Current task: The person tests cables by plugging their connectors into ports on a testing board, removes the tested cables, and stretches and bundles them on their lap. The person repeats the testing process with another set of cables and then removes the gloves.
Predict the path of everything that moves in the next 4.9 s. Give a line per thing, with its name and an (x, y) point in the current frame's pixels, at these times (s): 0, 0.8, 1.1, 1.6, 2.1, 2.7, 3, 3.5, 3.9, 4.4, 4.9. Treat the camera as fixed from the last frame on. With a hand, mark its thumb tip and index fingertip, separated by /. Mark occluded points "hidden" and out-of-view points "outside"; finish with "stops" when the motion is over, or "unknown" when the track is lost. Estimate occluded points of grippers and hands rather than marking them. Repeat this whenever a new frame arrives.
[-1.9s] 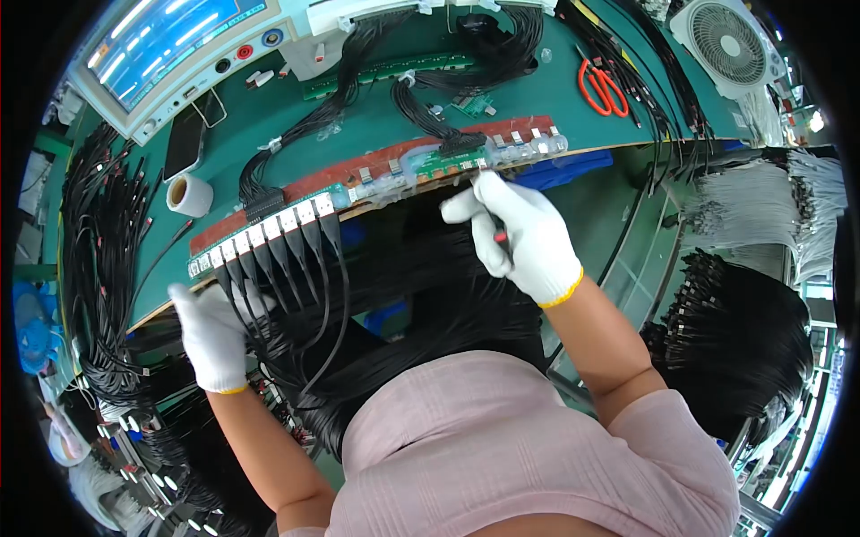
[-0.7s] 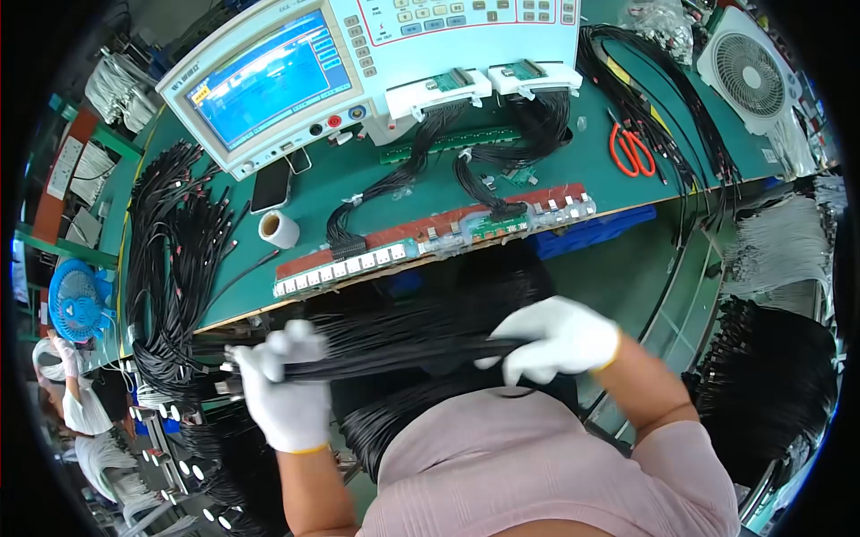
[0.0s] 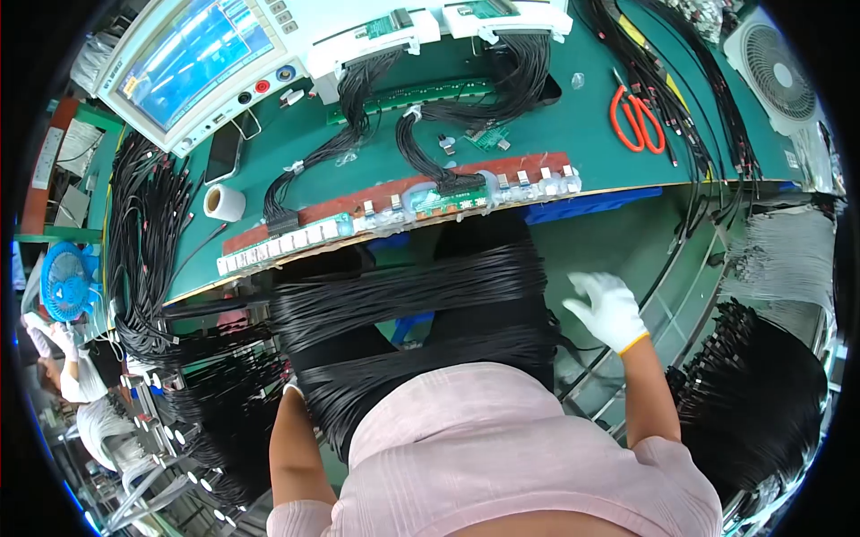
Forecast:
bunch of black USB cables: hidden (387, 286) (389, 289) (423, 294) (428, 298) (424, 329) (422, 310) (453, 299) (476, 300) (489, 328) (494, 337)
left hand: (313, 375)/(313, 370) (309, 421)/(306, 414) (346, 337)/(361, 339) (218, 335)/(231, 317) (332, 322)/(329, 289) (354, 330)/(369, 292) (350, 308)/(372, 277) (275, 321)/(284, 295) (223, 325)/(234, 319) (207, 382)/(209, 372) (216, 355)/(220, 340)
right hand: (571, 305)/(578, 279) (409, 283)/(412, 266) (412, 294)/(417, 277) (551, 253)/(544, 251) (530, 318)/(529, 305) (470, 314)/(440, 294) (470, 284)/(450, 274) (604, 243)/(582, 241) (646, 244)/(630, 246) (668, 250)/(658, 245) (664, 263)/(650, 255)

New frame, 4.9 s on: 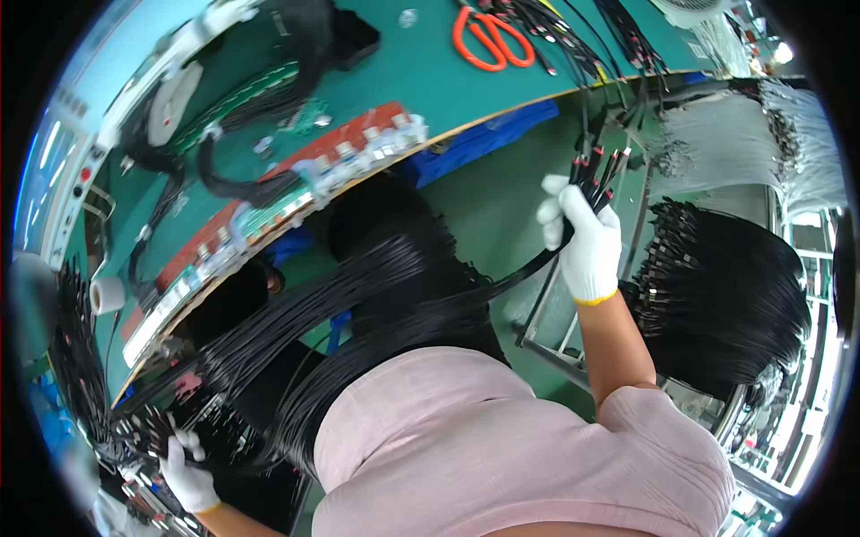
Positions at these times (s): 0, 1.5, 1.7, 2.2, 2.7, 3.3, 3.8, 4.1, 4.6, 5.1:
bunch of black USB cables: (390, 333) (194, 338) (187, 339) (183, 343) (185, 341) (181, 334) (183, 341) (191, 338) (192, 353) (192, 342)
left hand: (167, 438)/(165, 421) (213, 326)/(221, 311) (209, 331)/(217, 317) (204, 341)/(212, 334) (203, 343)/(219, 343) (191, 340)/(202, 328) (188, 351)/(204, 346) (182, 340)/(192, 339) (181, 354)/(191, 338) (170, 348)/(188, 329)
right hand: (567, 187)/(548, 182) (314, 242)/(318, 256) (312, 238)/(315, 249) (313, 237)/(310, 253) (317, 233)/(314, 246) (315, 230)/(310, 243) (308, 224)/(303, 244) (309, 221)/(300, 241) (320, 236)/(307, 255) (315, 221)/(301, 240)

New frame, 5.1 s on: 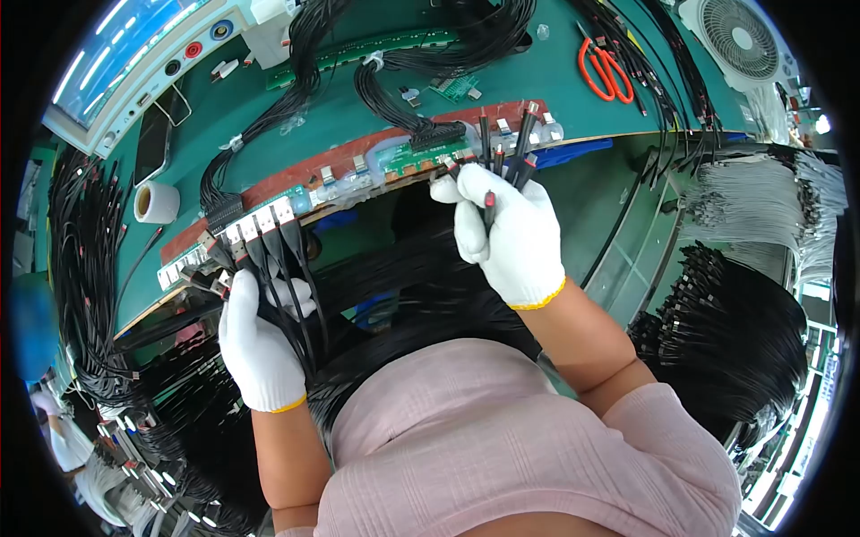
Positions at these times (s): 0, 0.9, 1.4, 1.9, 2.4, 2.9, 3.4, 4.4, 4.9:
bunch of black USB cables: (278, 271) (272, 297) (277, 288) (273, 295) (265, 303) (269, 300) (270, 301) (273, 298) (269, 307)
left hand: (238, 275)/(261, 261) (240, 301)/(238, 281) (226, 292)/(235, 276) (208, 286)/(237, 277) (211, 292)/(222, 280) (203, 300)/(218, 290) (112, 339)/(127, 301) (194, 306)/(224, 303) (183, 295)/(213, 291)
right hand: (467, 178)/(443, 193) (478, 179)/(447, 204) (456, 187)/(433, 211) (458, 181)/(444, 199) (456, 183)/(439, 196) (474, 176)/(447, 190) (469, 174)/(453, 188) (468, 180)/(444, 209) (458, 189)/(444, 198)

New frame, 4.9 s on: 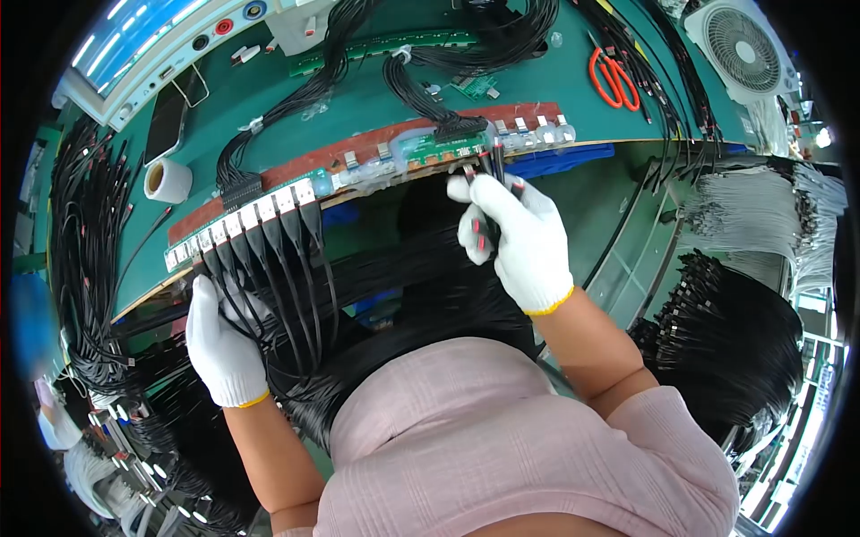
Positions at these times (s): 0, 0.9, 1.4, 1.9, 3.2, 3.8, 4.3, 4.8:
left hand: (190, 274)/(222, 273) (164, 253)/(191, 232) (163, 259)/(188, 234) (165, 257)/(191, 231) (165, 260)/(189, 234) (164, 258)/(187, 232) (167, 274)/(222, 234) (253, 286)/(296, 278)
right hand: (477, 180)/(462, 190) (494, 172)/(477, 180) (482, 184)/(463, 199) (493, 162)/(469, 180) (478, 195)/(460, 205) (484, 166)/(447, 199) (484, 170)/(441, 202) (481, 235)/(491, 192)

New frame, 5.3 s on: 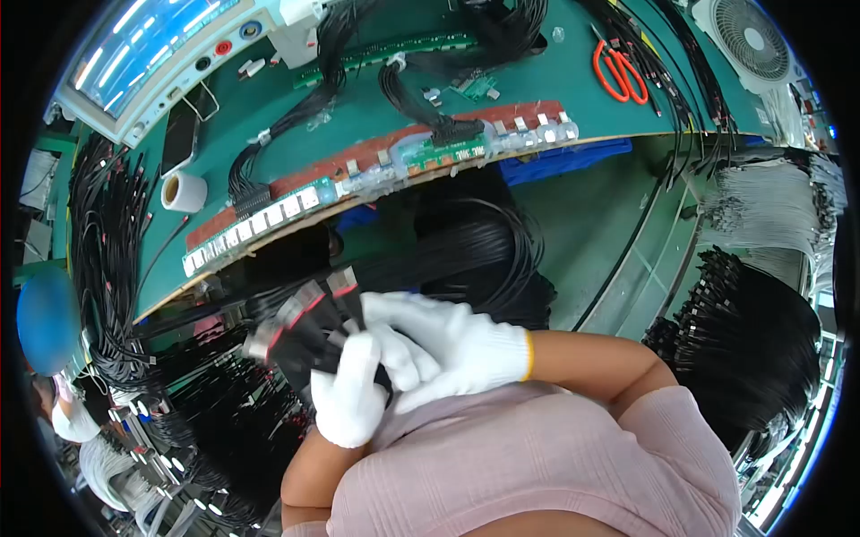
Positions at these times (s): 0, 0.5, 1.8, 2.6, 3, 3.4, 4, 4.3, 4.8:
bunch of black USB cables: (329, 342) (387, 343) hidden hidden hidden hidden hidden hidden hidden
bunch of black USB cables: hidden hidden (350, 298) (371, 295) (350, 299) (341, 309) (378, 285) (412, 273) (438, 308)
left hand: (346, 313)/(371, 361) (167, 391)/(185, 401) (225, 337)/(240, 311) (223, 331)/(231, 302) (258, 323)/(270, 291) (273, 329)/(286, 297) (185, 350)/(187, 329) (219, 333)/(224, 328) (189, 410)/(189, 397)
right hand: (396, 394)/(375, 318) (575, 267)/(565, 259) (440, 259)/(432, 240) (553, 213)/(550, 197) (418, 272)/(378, 265) (376, 286)/(352, 274) (563, 190)/(540, 187) (649, 183)/(627, 185) (619, 190)/(607, 194)

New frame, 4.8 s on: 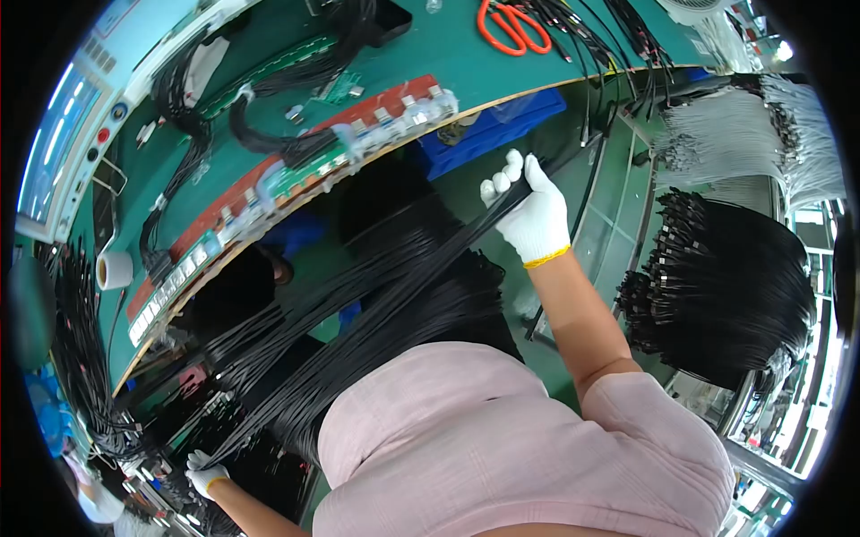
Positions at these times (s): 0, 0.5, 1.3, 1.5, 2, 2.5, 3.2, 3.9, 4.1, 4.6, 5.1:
bunch of black USB cables: (376, 320) (410, 321) (189, 326) (191, 321) (193, 322) (198, 331) (186, 314) (179, 307) (194, 317) (196, 325) (197, 329)
left hand: (188, 465)/(185, 452) (189, 469)/(189, 457) (208, 318)/(213, 295) (210, 313)/(216, 289) (215, 303)/(219, 296) (218, 327)/(229, 318) (202, 307)/(217, 304) (189, 310)/(197, 311) (181, 318)/(195, 309) (184, 326)/(199, 329) (179, 318)/(195, 329)
right hand: (537, 153)/(523, 161) (603, 163)/(587, 161) (333, 217)/(329, 213) (334, 205)/(328, 216) (356, 190)/(344, 203) (356, 195)/(345, 213) (357, 189)/(338, 204) (335, 213)/(344, 229) (350, 199)/(345, 216) (343, 186)/(340, 204) (363, 195)/(351, 210)

